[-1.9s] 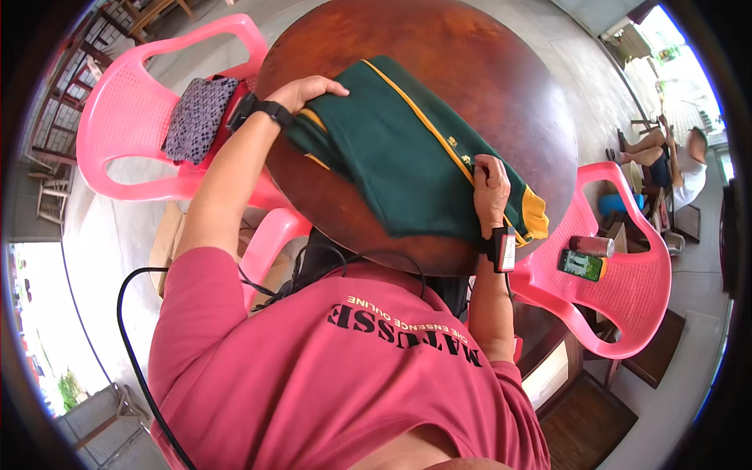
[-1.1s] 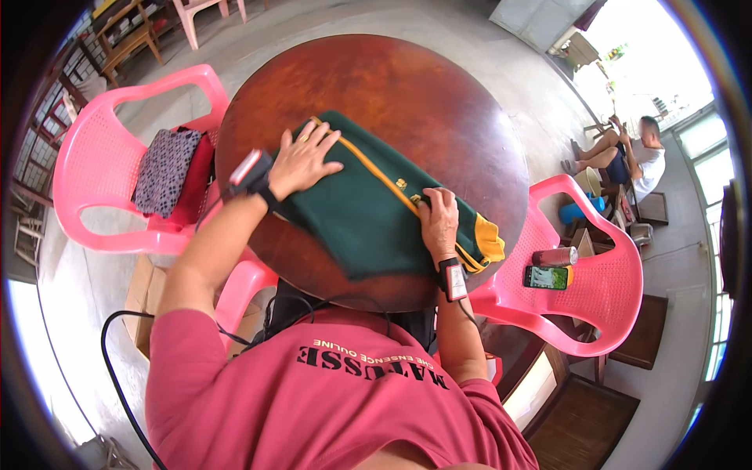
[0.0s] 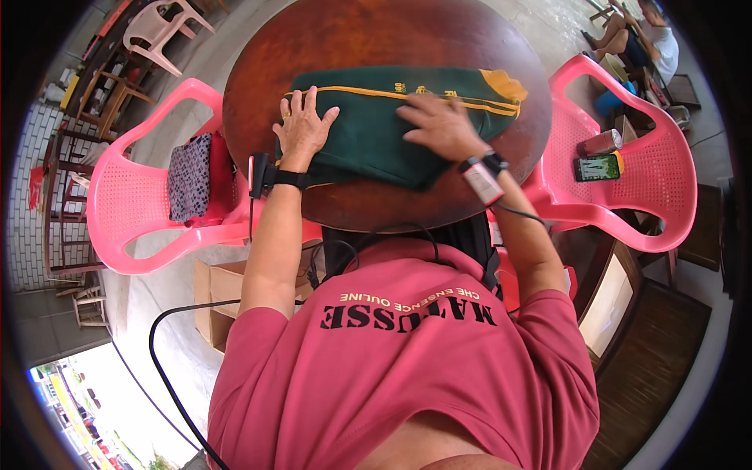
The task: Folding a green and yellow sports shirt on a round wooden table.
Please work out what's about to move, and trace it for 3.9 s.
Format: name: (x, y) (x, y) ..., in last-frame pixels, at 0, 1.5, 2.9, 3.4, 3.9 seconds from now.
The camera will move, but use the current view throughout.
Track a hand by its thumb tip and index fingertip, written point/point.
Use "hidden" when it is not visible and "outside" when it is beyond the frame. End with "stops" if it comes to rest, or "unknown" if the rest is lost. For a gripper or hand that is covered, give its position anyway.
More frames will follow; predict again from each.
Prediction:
green and yellow sports shirt: (394, 123) (386, 117) (420, 16) outside (461, 88)
left hand: (335, 111)/(310, 89) (353, 160)/(352, 128) (364, 104)/(347, 74) (412, 103)/(396, 70) (307, 137)/(325, 107)
right hand: (411, 134)/(405, 111) (442, 147)/(428, 127) outside unknown

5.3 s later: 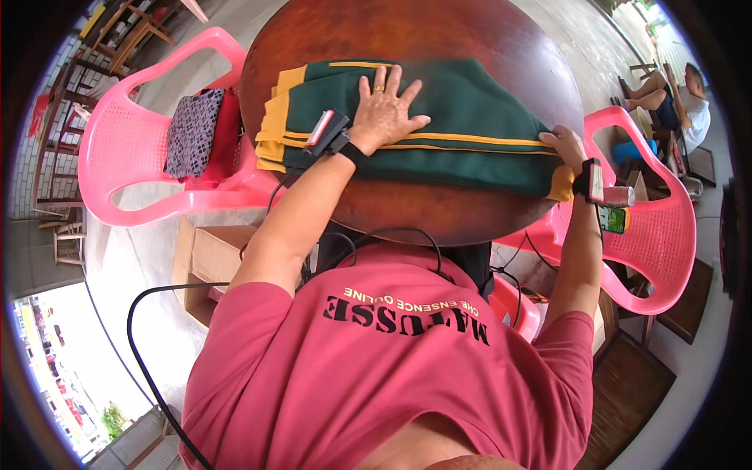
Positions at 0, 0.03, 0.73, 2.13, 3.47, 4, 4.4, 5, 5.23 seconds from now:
left hand: (420, 118)/(412, 80) (422, 119)/(415, 81) (326, 125)/(318, 91) (339, 153)/(335, 118) (413, 123)/(407, 85) (390, 90)/(386, 78) (334, 118)/(324, 89) (330, 135)/(319, 103) (336, 119)/(325, 89)
right hand: (537, 133)/(547, 137) (538, 135)/(549, 137) (470, 102)/(476, 78) (461, 156)/(466, 124) (472, 86)/(478, 71) (424, 123)/(418, 97) (516, 155)/(528, 130) (526, 153)/(533, 131) (528, 143)/(534, 123)

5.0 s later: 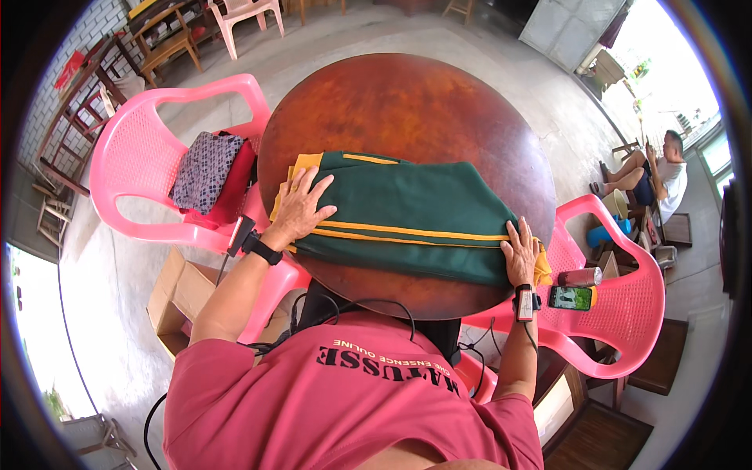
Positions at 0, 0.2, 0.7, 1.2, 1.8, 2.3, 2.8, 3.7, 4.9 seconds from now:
green and yellow sports shirt: (405, 215) (411, 204) (419, 191) (415, 209) (413, 213) (413, 219) (424, 213) (412, 213) hidden
left hand: (333, 208)/(328, 177) (340, 195)/(336, 165) (351, 172)/(350, 145) (347, 196)/(342, 167) (363, 185)/(358, 156) (367, 188)/(361, 159) (363, 224)/(361, 188) (320, 211)/(332, 195) unknown
right hand: (501, 243)/(510, 223) (504, 235)/(512, 216) (507, 226)/(517, 209) (508, 239)/(518, 221) (419, 193)/(421, 167) (470, 191)/(484, 169) (401, 248)/(409, 213) (516, 262)/(520, 245) (535, 136)/(539, 130)

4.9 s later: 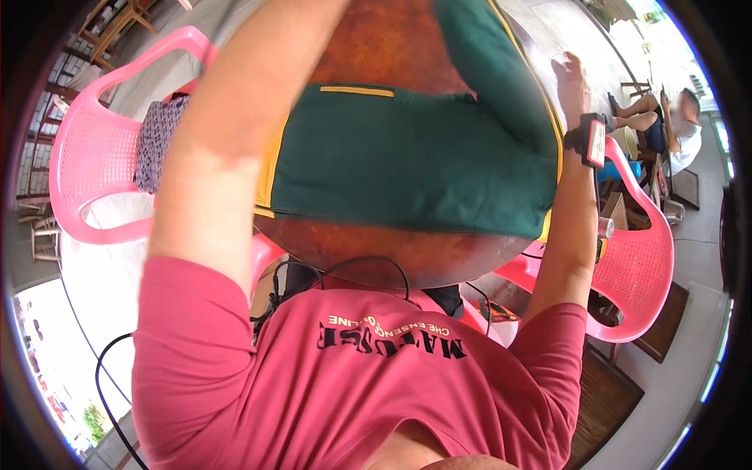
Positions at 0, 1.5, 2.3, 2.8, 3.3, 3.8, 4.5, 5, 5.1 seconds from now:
green and yellow sports shirt: hidden (413, 169) (425, 160) (437, 189) (417, 87) (413, 88) (426, 96) (415, 104) (416, 122)
right hand: (559, 69)/(563, 62) (505, 244)/(511, 209) (529, 237)/(528, 219) (587, 223)/(590, 211) (581, 81)/(594, 59) (393, 167)/(380, 159) (553, 137)/(547, 114) (523, 95)/(511, 76) (530, 119)/(520, 104)

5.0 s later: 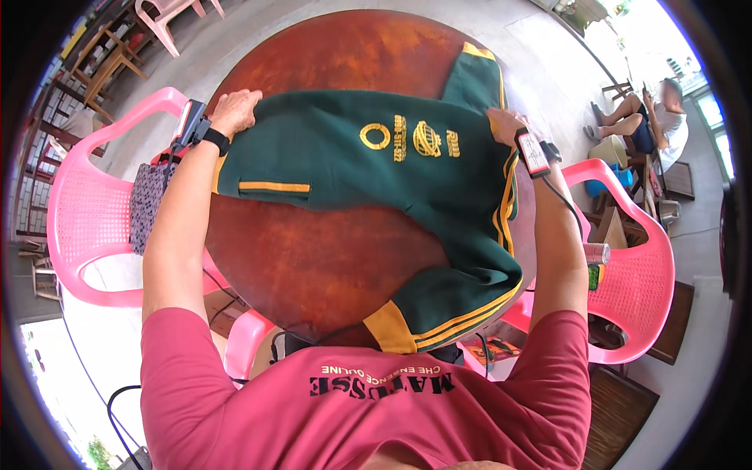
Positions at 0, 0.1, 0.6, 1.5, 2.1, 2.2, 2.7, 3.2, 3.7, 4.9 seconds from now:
green and yellow sports shirt: (394, 159) (396, 179) (391, 366) (629, 29) (414, 188) (395, 194) (385, 206) (353, 193) (344, 187) (354, 200)
left hand: (245, 114)/(258, 103) (246, 136)/(254, 127) (131, 292)/(129, 269) unknown
right hand: (503, 131)/(489, 111) (512, 155)/(500, 141) (609, 375)/(619, 359) unknown

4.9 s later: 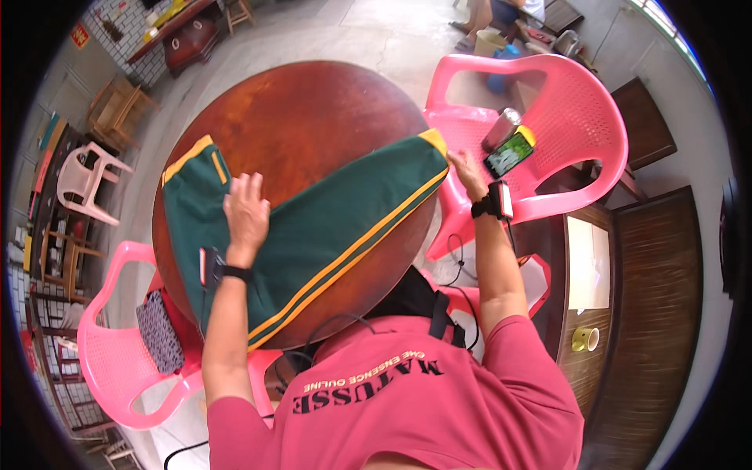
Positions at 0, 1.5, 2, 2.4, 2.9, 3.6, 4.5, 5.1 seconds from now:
green and yellow sports shirt: (276, 241) (257, 259) (240, 265) (242, 264) (245, 270) (255, 265) (255, 252) (256, 246)
left hand: (263, 205)/(255, 178) (367, 224)/(358, 190) (328, 197)/(317, 183) (324, 207)/(324, 186) unknown
right hand: (443, 151)/(448, 147) (399, 142)/(403, 131) (347, 218)/(344, 207) (359, 209)/(348, 184) (340, 190)/(329, 164) (381, 152)/(383, 144) (387, 154)/(392, 156) (388, 151)/(391, 159)

